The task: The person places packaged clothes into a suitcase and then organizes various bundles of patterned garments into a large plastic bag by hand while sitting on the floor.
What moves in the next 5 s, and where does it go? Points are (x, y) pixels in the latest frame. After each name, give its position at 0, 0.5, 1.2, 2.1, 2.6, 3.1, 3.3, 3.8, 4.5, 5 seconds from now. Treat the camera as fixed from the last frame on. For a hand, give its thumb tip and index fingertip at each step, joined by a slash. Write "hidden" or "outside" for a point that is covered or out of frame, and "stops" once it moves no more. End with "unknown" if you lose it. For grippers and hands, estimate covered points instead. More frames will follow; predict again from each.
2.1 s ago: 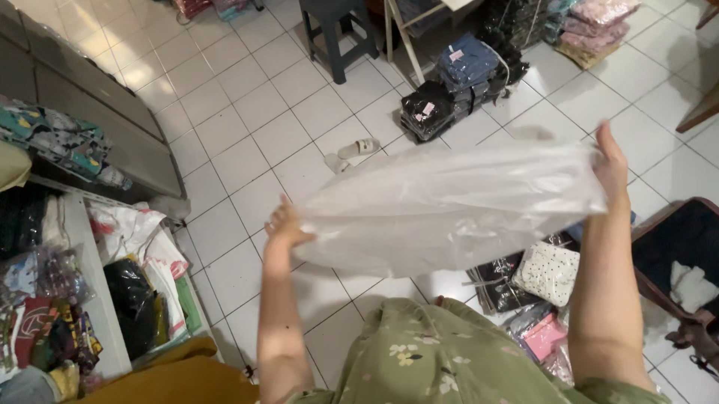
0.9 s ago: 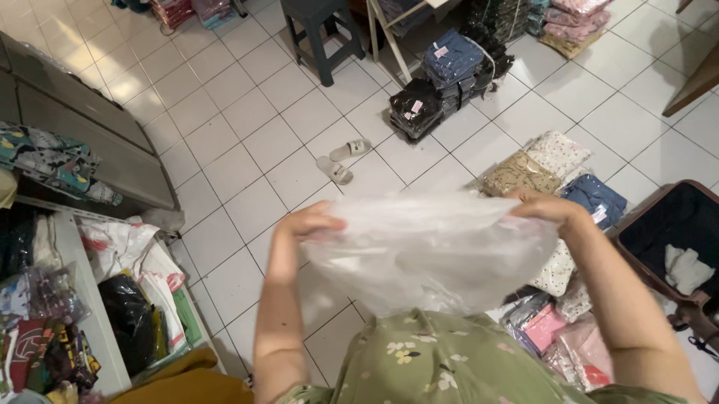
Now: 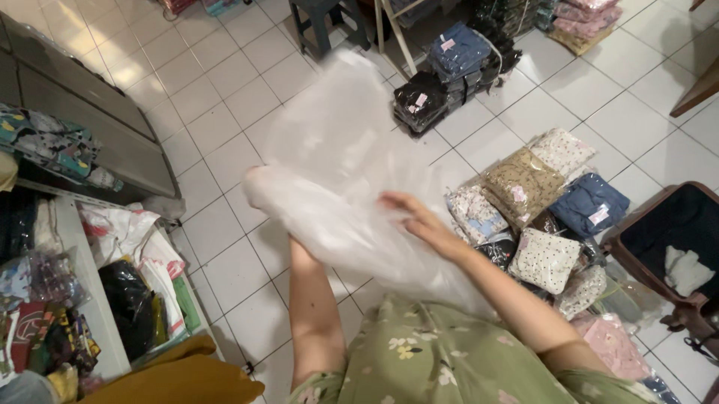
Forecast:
large translucent white plastic bag: (348, 196) (350, 194) (357, 167) (424, 157) (431, 144) (429, 199) (429, 222) (410, 203) (402, 161) (428, 178)
left hand: (314, 195)/(305, 176) (281, 182)/(259, 162) (281, 169)/(249, 148) (266, 187)/(240, 155) (420, 168)/(396, 133) (372, 168)/(371, 162) (357, 179)/(355, 171) (385, 158)/(416, 153) (344, 141)/(303, 126) (310, 198)/(303, 191)
right hand: (407, 223)/(390, 194) (518, 303)/(514, 223) (470, 168)/(526, 123) (618, 177)/(589, 179) (460, 128)/(472, 121) (481, 186)/(479, 180) (510, 185)/(502, 189) (450, 139)/(424, 146) (433, 188)/(432, 169) (542, 143)/(552, 123)

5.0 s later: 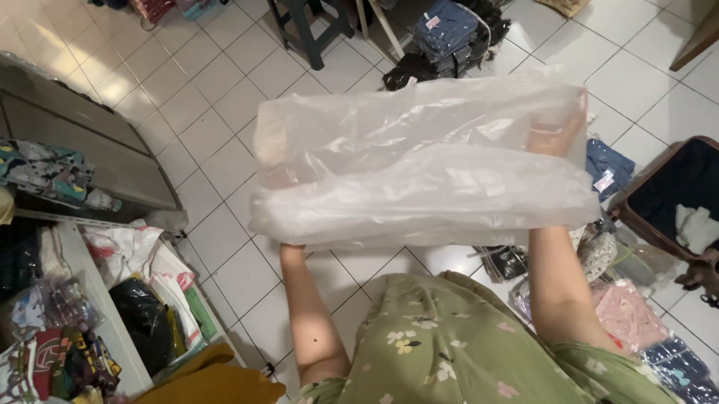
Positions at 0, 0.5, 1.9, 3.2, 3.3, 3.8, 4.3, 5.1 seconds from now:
large translucent white plastic bag: (421, 166) (430, 170) (403, 191) (526, 248) (556, 265) outside outside outside
left hand: (305, 198)/(297, 191) (321, 156)/(283, 133) (398, 171)/(385, 138) (497, 280)/(478, 220) (519, 301)/(505, 247) (653, 382)/(682, 341) outside outside
right hand: (534, 118)/(543, 96) (560, 120)/(563, 107) (421, 219)/(423, 206) (517, 241)/(516, 226) (539, 258)/(539, 240) outside outside outside

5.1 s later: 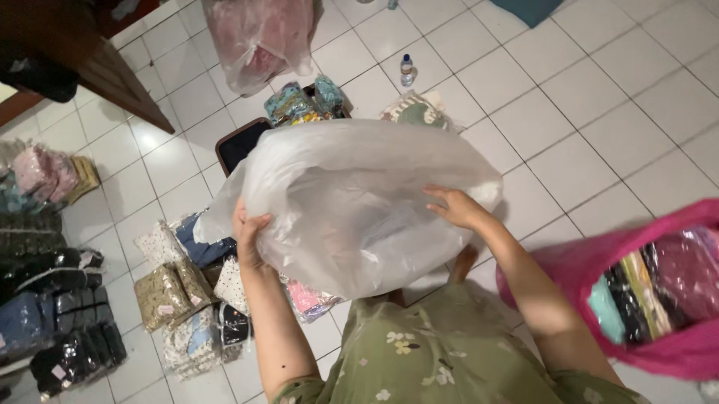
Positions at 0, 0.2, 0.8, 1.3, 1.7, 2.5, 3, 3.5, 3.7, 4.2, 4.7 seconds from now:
large translucent white plastic bag: (359, 204) (382, 173) (401, 83) outside outside outside outside outside outside (389, 15) (398, 79)
left hand: (268, 217)/(263, 182) (323, 185)/(306, 153) (367, 101)/(338, 86) (367, 11)/(338, 10) outside outside outside outside outside outside/(423, 22) (438, 63)/(440, 79)
right hand: (428, 208)/(422, 189) (456, 175)/(443, 159) (526, 107)/(512, 97) (524, 18)/(507, 14) outside outside outside outside outside (402, 37)/(405, 51) (402, 73)/(401, 76)

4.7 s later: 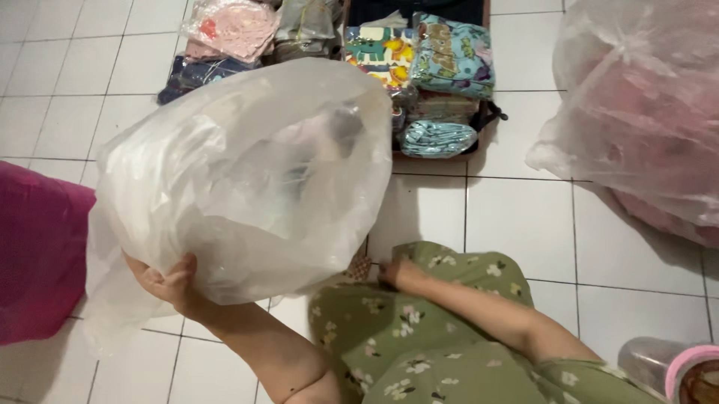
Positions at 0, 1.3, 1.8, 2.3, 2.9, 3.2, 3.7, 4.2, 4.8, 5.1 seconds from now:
large translucent white plastic bag: (245, 185) (347, 218) (325, 182) (345, 192) (343, 193) (352, 188) (383, 201) (329, 212) (347, 184) (371, 183)
yellow and green animal-print garment bundle: (380, 56) (380, 56) (380, 56) (376, 64) (433, 51) (519, 117) (417, 205) (385, 214) hidden hidden
turquoise cartoon-print garment bundle: (452, 54) (452, 54) (452, 54) (467, 55) (517, 46) (525, 66) stops
packaged mint green and striped clothes: (187, 231) (187, 231) (187, 231) (187, 231) (187, 231) (187, 231) (187, 231) (187, 231) (187, 231) (288, 206)
left hand: (178, 259)/(135, 229) (243, 250)/(228, 204) (234, 201)/(221, 178) (269, 202)/(250, 187) (266, 198)/(268, 184) (284, 181)/(288, 173) (346, 202)/(352, 189) (282, 234)/(277, 203) (384, 169)/(369, 141) (416, 176)/(398, 146)
right hand: (383, 280)/(380, 277) (628, 262)/(637, 264) (463, 122)/(458, 122) (390, 67)/(417, 61) (442, 77)/(470, 53) (527, 168)/(545, 148) (415, 195)/(422, 187) (392, 195)/(401, 184) (395, 264)/(394, 257) (331, 231)/(343, 226)

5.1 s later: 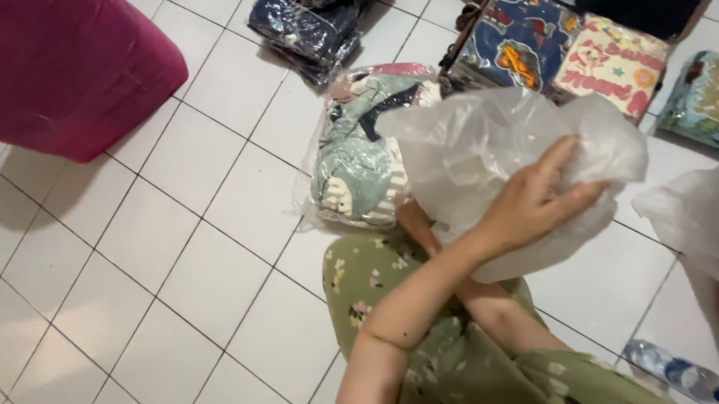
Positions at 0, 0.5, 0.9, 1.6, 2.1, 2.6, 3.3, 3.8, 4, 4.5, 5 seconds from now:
large translucent white plastic bag: (511, 174) (471, 144) (442, 125) (417, 136) (432, 125) (421, 118) (412, 123) (426, 127) (422, 131) (443, 152) (478, 155)
yellow and green animal-print garment bundle: hidden hidden hidden (425, 178) (441, 161) (441, 161) (441, 161) (441, 161) (441, 161) hidden hidden
packaged mint green and striped clothes: (371, 148) (359, 151) (296, 146) (277, 156) stops
navy garment bundle with orange tiger print: (517, 47) (517, 47) (517, 47) (517, 47) (517, 47) (517, 45) (516, 32) (612, 74) (552, 191) (464, 181) (432, 182)
left hand: (592, 196)/(570, 143) (511, 177)/(508, 154) (445, 142)/(436, 113) (417, 156)/(396, 89) (420, 129)/(384, 70) (393, 123)/(352, 72) (390, 132)/(354, 81) (406, 127)/(375, 73) (409, 128)/(379, 73) (451, 195)/(435, 125) (455, 184)/(422, 108)
right hand: (393, 191)/(405, 192) (353, 176)/(357, 165) (328, 214)/(315, 201) (428, 181)/(429, 160) (461, 152)/(452, 152) (523, 57)/(557, 84) (513, 51)/(501, 50) (610, 144)/(599, 144) (592, 229)/(564, 223) (476, 194)/(455, 194) (422, 182)/(463, 166)

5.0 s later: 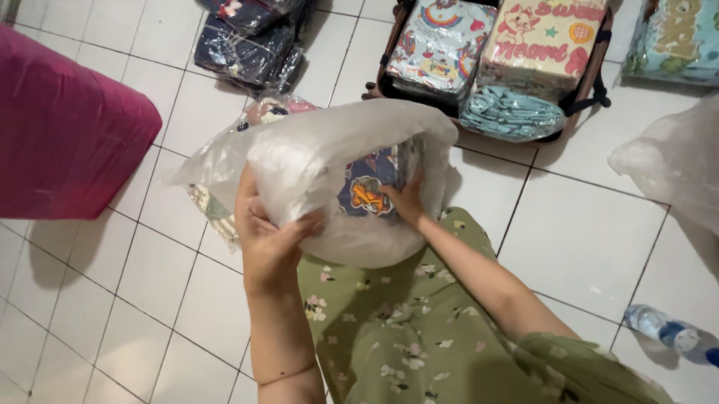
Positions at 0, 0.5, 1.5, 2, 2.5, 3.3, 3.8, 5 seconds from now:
large translucent white plastic bag: (343, 180) (339, 163) (342, 143) (315, 171) (319, 199) (324, 204) (322, 173) (319, 150)
cream garment bundle with pink lettering: (544, 39) (544, 39) (534, 29) (597, 41) (420, 252) (388, 208) (369, 183) (369, 183)
left hand: (315, 216)/(280, 145) (313, 198)/(277, 140) (324, 172)/(286, 116) (308, 195)/(280, 134) (363, 238)/(334, 161) (345, 239)/(325, 173) (338, 193)/(312, 131) (300, 191)/(267, 144)
right hand: (378, 183)/(418, 157) (391, 192)/(411, 182) (550, 35)/(547, 36) (635, 100)/(651, 70) (468, 240)/(436, 207) (368, 183)/(369, 158) (400, 174)/(396, 171) (448, 43)/(447, 47)

